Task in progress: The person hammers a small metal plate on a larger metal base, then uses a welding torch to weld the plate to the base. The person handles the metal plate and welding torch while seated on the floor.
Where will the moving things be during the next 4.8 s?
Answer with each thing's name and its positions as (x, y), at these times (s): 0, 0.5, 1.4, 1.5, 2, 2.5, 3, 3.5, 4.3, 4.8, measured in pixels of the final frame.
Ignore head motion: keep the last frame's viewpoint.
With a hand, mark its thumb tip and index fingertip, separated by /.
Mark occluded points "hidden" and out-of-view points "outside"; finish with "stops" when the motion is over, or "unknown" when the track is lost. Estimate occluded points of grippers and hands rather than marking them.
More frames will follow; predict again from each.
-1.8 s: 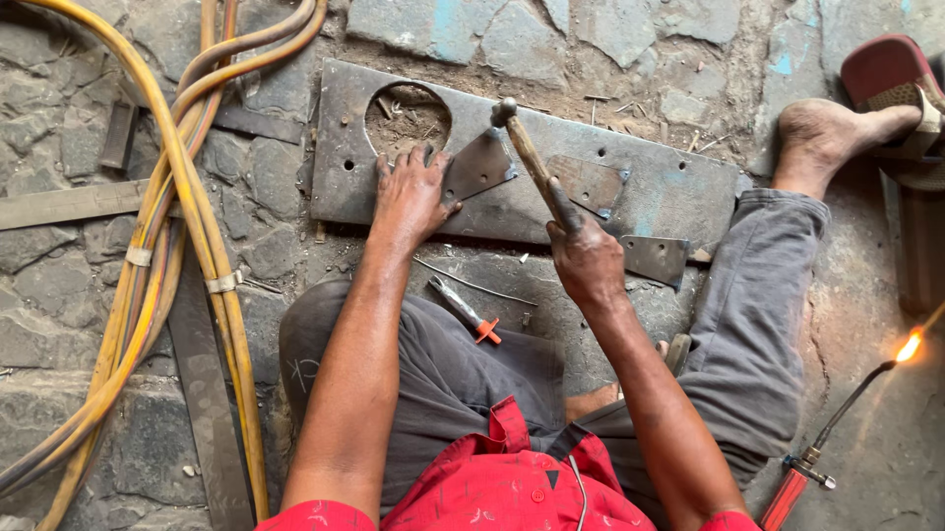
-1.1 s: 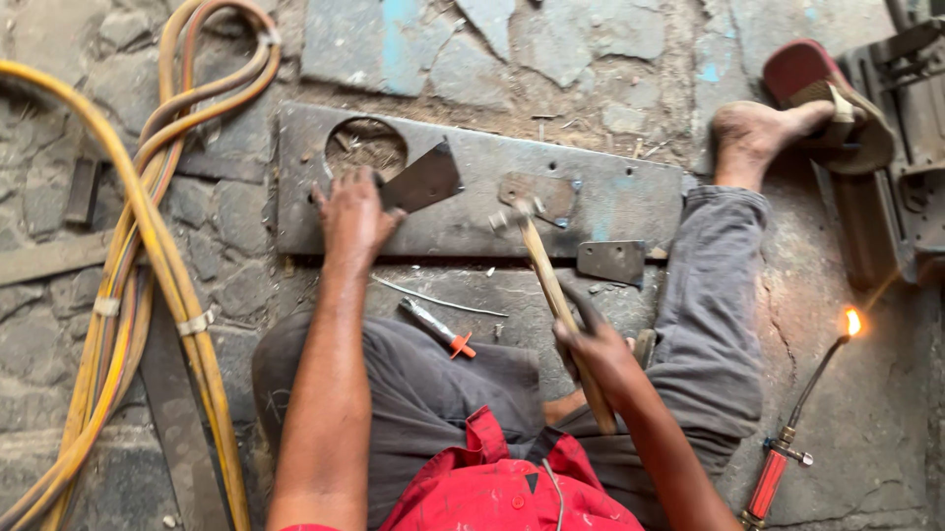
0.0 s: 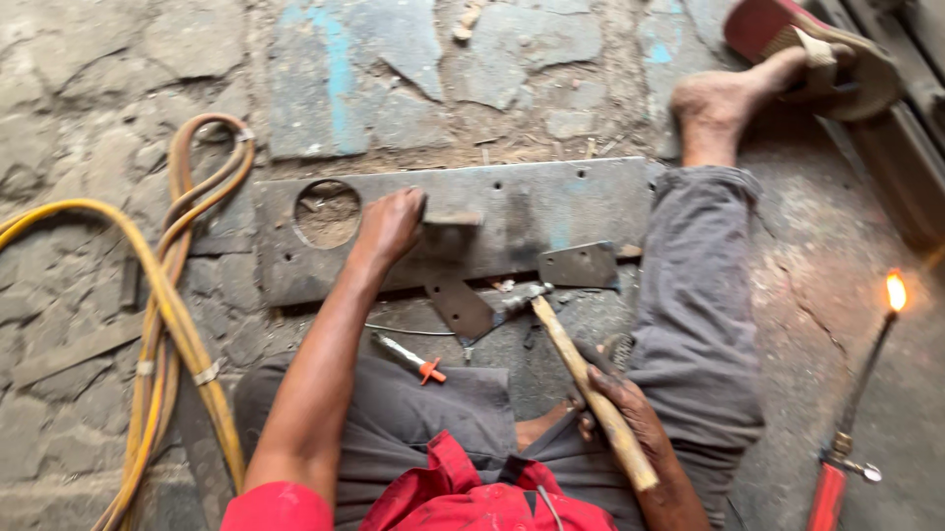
ball-peen hammer with wooden handle: (577, 370) (518, 323) (447, 227) (441, 219) (464, 252) (464, 260) (492, 288) (487, 286) (488, 299) (493, 294)
small rusty tapered metal plate: (447, 224) (393, 222) (397, 222) (398, 226) (398, 222) (400, 220) (390, 231) (347, 224) (293, 172) (242, 162)
left hand: (416, 214)/(412, 209) (367, 215)/(324, 204) (369, 214)/(320, 207) (370, 213)/(316, 204) (369, 214)/(319, 207) (369, 216)/(323, 209) (368, 252)/(349, 208) (325, 232)/(321, 224) (269, 206)/(263, 195) (241, 204)/(229, 196)
right hand: (595, 371)/(577, 346) (514, 357)/(523, 305) (475, 260)/(450, 223) (473, 262)/(448, 224) (486, 288)/(466, 250) (490, 301)/(478, 271) (491, 303)/(502, 271) (485, 304)/(489, 284) (483, 320)/(483, 309) (487, 318)/(490, 306)

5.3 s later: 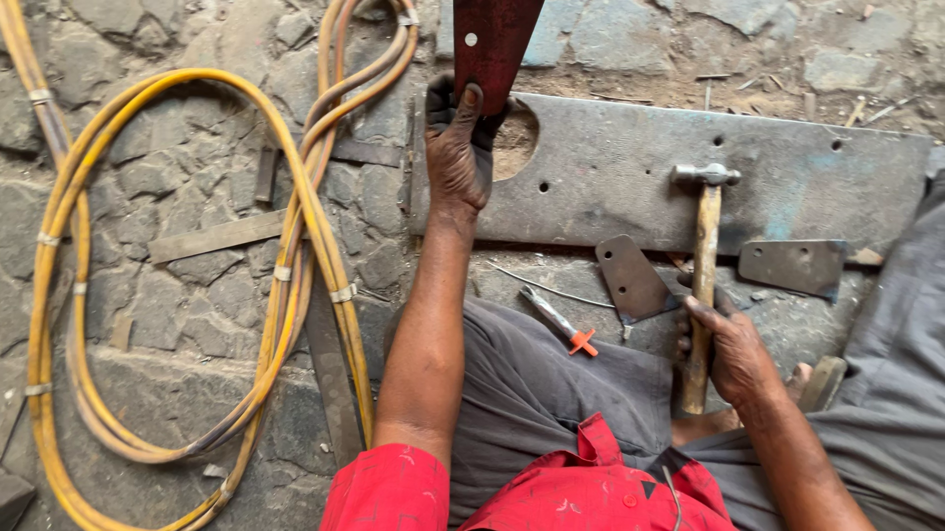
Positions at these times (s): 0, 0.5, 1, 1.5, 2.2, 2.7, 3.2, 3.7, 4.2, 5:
ball-peen hammer with wooden handle: (704, 273) (696, 276) (713, 283) (660, 242) (678, 244) (725, 265) (670, 239) (670, 232) (661, 228) (638, 247)
small rusty tapered metal plate: (492, 41) (548, 159) (571, 167) (563, 178) (558, 180) (552, 144) (560, 163) stops
left hand: (469, 96)/(454, 76) (543, 125)/(537, 122) (569, 171)/(571, 156) (557, 187)/(562, 179) (550, 175)/(562, 174) (555, 127)/(530, 94) (551, 150)/(525, 115) (550, 149)/(524, 116) (552, 149)/(527, 117) (548, 128)/(534, 126)
right hand: (691, 301)/(687, 287) (686, 308)/(677, 286) (702, 327)/(692, 339) (697, 318)/(730, 312) (713, 318)/(747, 312) (733, 319)/(733, 337) (693, 294)/(725, 297) (688, 292)/(715, 289) (688, 289)/(718, 289) (677, 298)/(706, 300)

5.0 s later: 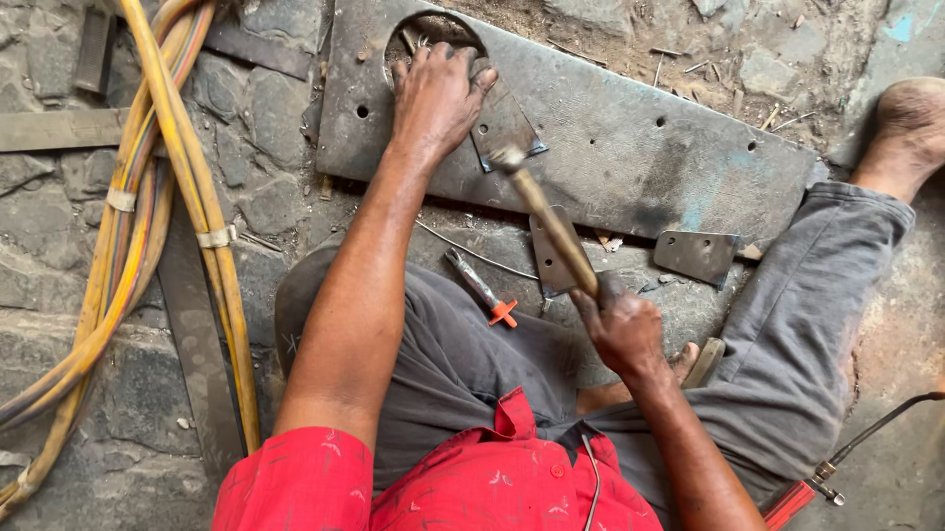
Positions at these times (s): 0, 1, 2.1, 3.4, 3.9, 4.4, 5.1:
ball-peen hammer with wooden handle: (558, 236) (645, 206) (800, 463) (834, 404) stops
small brown tapered metal plate: (554, 257) (554, 257) (554, 257) (554, 257) (572, 263) (733, 203) (832, 137)
small rusty tapered metal plate: (502, 125) (526, 154) (579, 167) stops
small grey tapered metal plate: (695, 255) (695, 255) (695, 255) (664, 265) (691, 260) (691, 260) (695, 279)
thin welding filler wire: (474, 255) (474, 255) (491, 265) (523, 117) (545, 97) (571, 74) (565, 68)
left hand: (491, 78)/(471, 67) (515, 125)/(526, 98) (468, 229)/(465, 226) (509, 115)/(502, 109) (523, 85)/(533, 74) (542, 86)/(554, 70) (526, 68)/(552, 48)
right hand: (579, 290)/(601, 294) (621, 270)/(656, 238) (751, 492)/(768, 511) (674, 264)/(681, 245) (568, 262)/(594, 239) (735, 202)/(744, 194) (674, 281)/(707, 269)

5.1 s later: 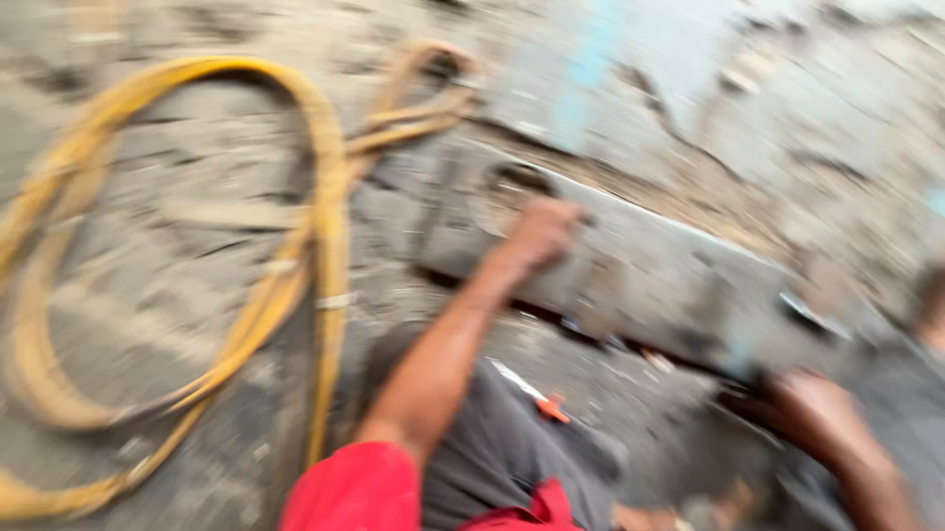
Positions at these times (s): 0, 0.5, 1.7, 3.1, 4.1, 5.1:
small grey tapered metal plate: (750, 406) (759, 268) stops
welding torch with red handle: hidden hidden outside outside outside (674, 530)
thin welding filler wire: (596, 222) (598, 218) (156, 260) (629, 363) (638, 352) (653, 471)
yellow and orange gas hoses: (328, 207) (328, 207) (207, 256) (260, 201) stops
left hand: (570, 224)/(589, 210) (569, 224)/(572, 219) (180, 272)/(134, 271) (632, 358)/(656, 334) (650, 338)/(633, 337) (651, 472)/(654, 459)
right hand: (733, 411)/(767, 401) (773, 420)/(804, 421) (929, 392)/(910, 368) outside outside outside

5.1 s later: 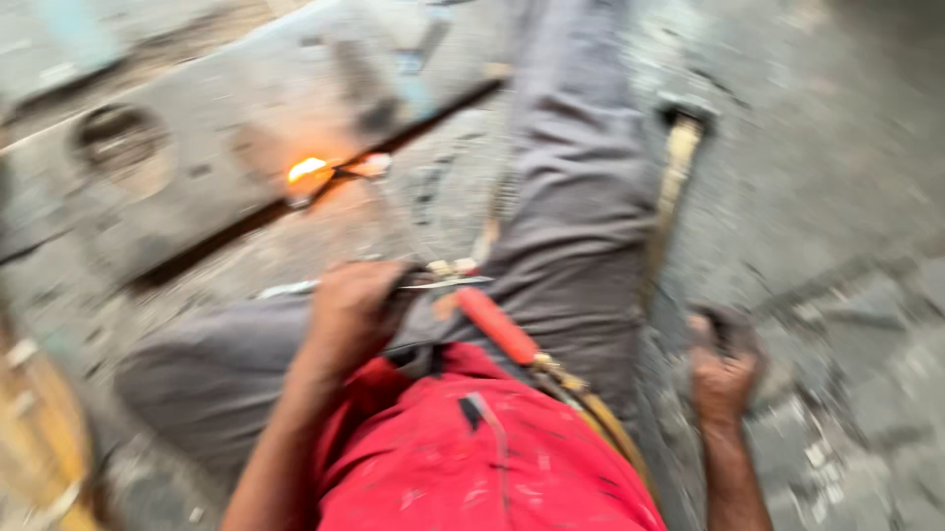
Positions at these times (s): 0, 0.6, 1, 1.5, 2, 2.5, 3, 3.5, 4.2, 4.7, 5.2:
small rusty tapered metal plate: (273, 155) (273, 155) (273, 155) (273, 155) (273, 155) (252, 166) (263, 170) (274, 164) (231, 179) stops
welding torch with red handle: (487, 316) (487, 316) (487, 316) (471, 308) (487, 293) (495, 249) (481, 247) (479, 247) (474, 254) (481, 254) (490, 262)
thin welding filler wire: (421, 286) (146, 342) (205, 380) (337, 295) (268, 225) (209, 165) (198, 198) (235, 157) (324, 184) (358, 210) (361, 178)
left hand: (418, 290)/(414, 276) (150, 327)/(146, 308) (193, 355)/(172, 330) (316, 313)/(325, 290) (274, 305)/(277, 289) (208, 163)/(195, 145) (276, 145)/(229, 171) (298, 117)/(255, 152) (376, 174)/(378, 178) (395, 188)/(401, 194) (411, 173)/(408, 177)
right hand: (686, 324)/(699, 312) (690, 314)/(702, 315) (539, 292)/(544, 295) (518, 375)/(527, 326) (539, 349)/(526, 336) (551, 319)/(499, 301) (535, 309)/(475, 276) (533, 307)/(476, 277) (528, 310)/(470, 270) (532, 314)/(471, 270) unknown

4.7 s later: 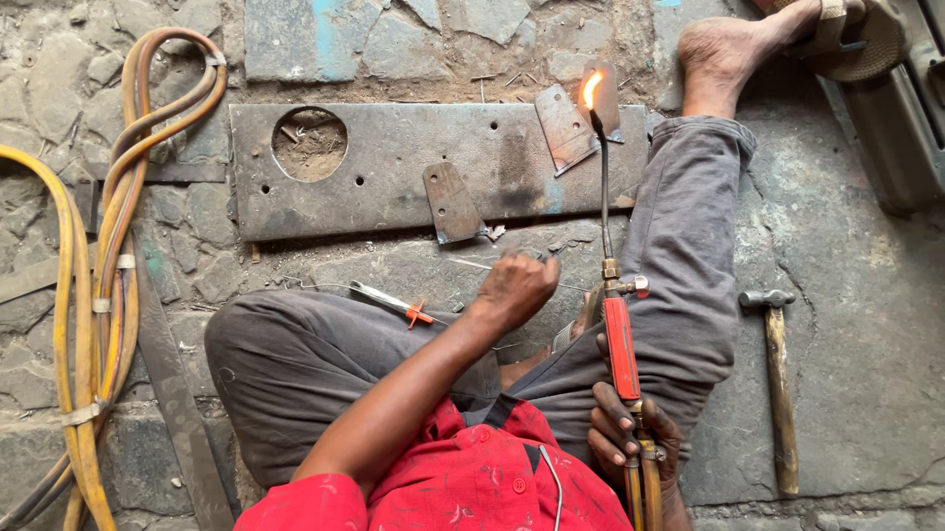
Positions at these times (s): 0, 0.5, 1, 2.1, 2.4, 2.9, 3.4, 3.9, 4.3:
welding torch with red handle: (620, 335) (621, 343) (622, 352) (594, 333) (644, 357) (609, 363) (608, 397) stops
thin welding filler wire: (487, 268) (489, 246) (478, 255) (459, 238) (454, 233) (500, 279) (571, 350) (565, 345) (573, 353)
small pink and white wrapper: (495, 233) (495, 233) (495, 233) (495, 233) (448, 233) (348, 192) (149, 112) stops
left hand: (525, 264)/(526, 270) (531, 259)/(526, 261) (511, 258)/(510, 256) (371, 278)/(387, 250) (447, 242)/(433, 238) (335, 211)/(342, 208) (582, 366)/(606, 351) (585, 367)/(599, 345) (605, 376)/(604, 349)

